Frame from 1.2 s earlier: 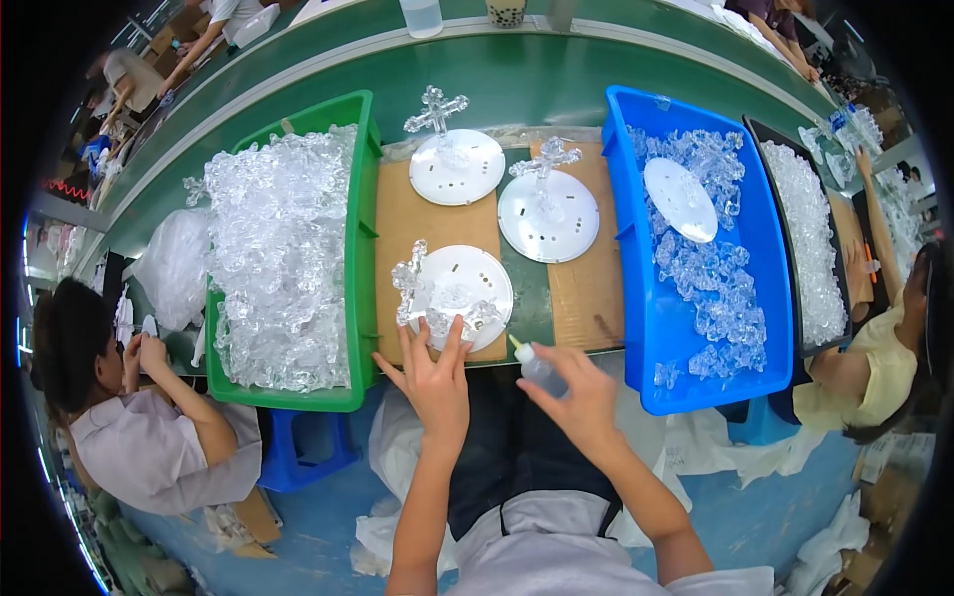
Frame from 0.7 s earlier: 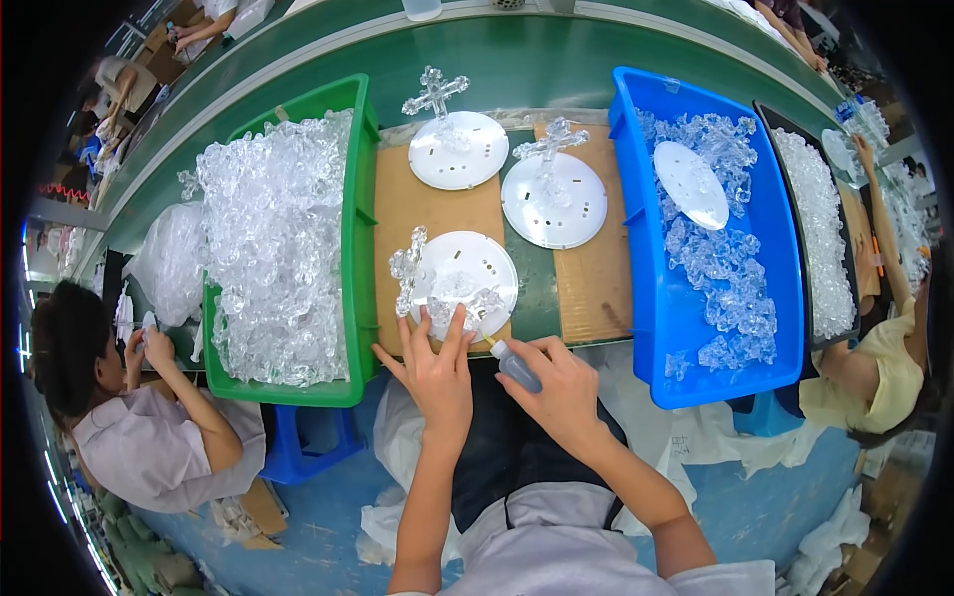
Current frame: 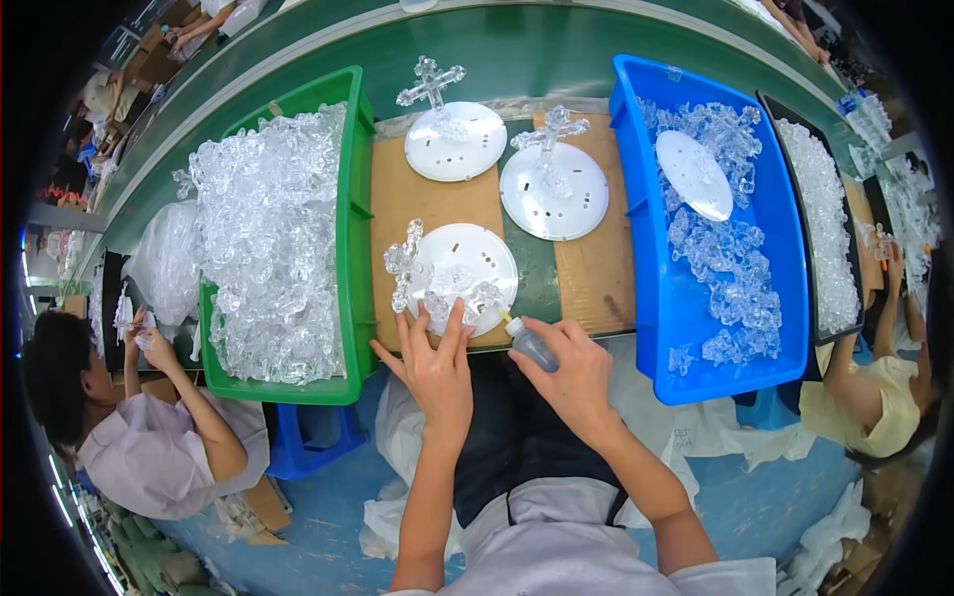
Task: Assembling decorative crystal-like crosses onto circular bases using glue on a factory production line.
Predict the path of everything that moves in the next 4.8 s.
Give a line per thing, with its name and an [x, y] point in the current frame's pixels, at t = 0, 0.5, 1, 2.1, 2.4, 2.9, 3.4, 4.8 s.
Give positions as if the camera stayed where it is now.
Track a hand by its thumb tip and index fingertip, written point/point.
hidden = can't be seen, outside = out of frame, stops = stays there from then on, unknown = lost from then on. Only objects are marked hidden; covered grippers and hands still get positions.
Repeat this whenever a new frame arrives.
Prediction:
small glue squeeze bottle: [532, 347] [522, 354] [532, 365] [485, 367] [481, 368] [582, 270] [586, 247] [568, 260]
white round base with crystal cross: [462, 277] [463, 277] [457, 282] [457, 283] [458, 283] [453, 284] [446, 289] [389, 49]
left hand: [467, 332]/[460, 303] [468, 333]/[460, 304] [467, 331]/[462, 301] [437, 309]/[426, 288] [437, 309]/[423, 288] [436, 313]/[424, 289] [450, 319]/[433, 291] [316, 326]/[292, 299]
right hand: [517, 355]/[530, 323] [506, 365]/[517, 330] [514, 375]/[527, 337] [468, 373]/[484, 347] [463, 373]/[478, 348] [558, 285]/[588, 255] [564, 267]/[601, 222] [484, 49]/[441, 37]

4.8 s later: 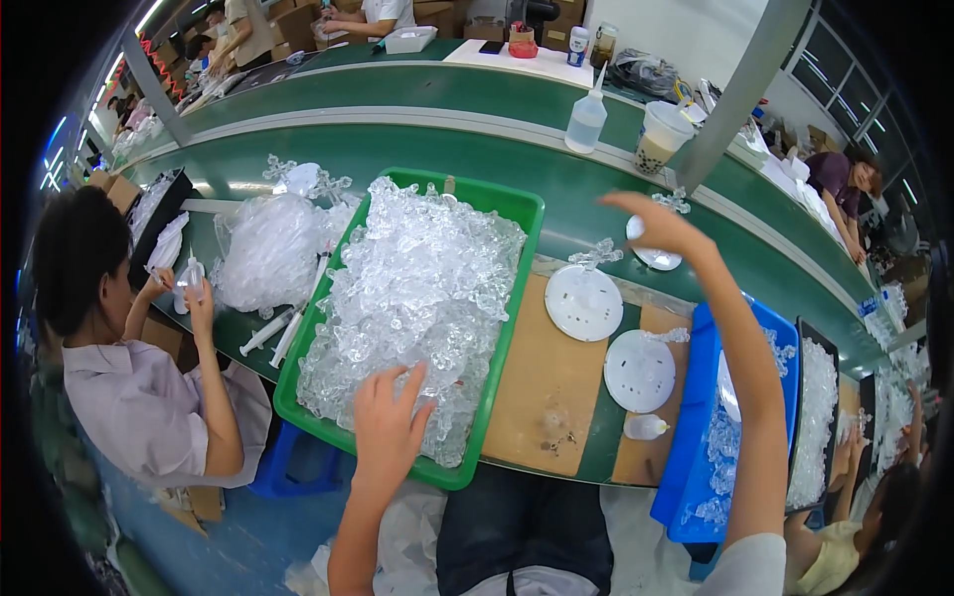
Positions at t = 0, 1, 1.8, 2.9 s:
white round base with crystal cross: [583, 301] [583, 301] [548, 391] [549, 395]
small clear crystal figurine: hidden [558, 494] [545, 428] [543, 416]
left hand: [427, 404]/[419, 372] [541, 496]/[545, 481] [545, 473]/[544, 448] [544, 473]/[545, 452]
right hand: [635, 231]/[610, 204] [561, 510]/[564, 467] [538, 434]/[554, 418] [533, 424]/[545, 408]

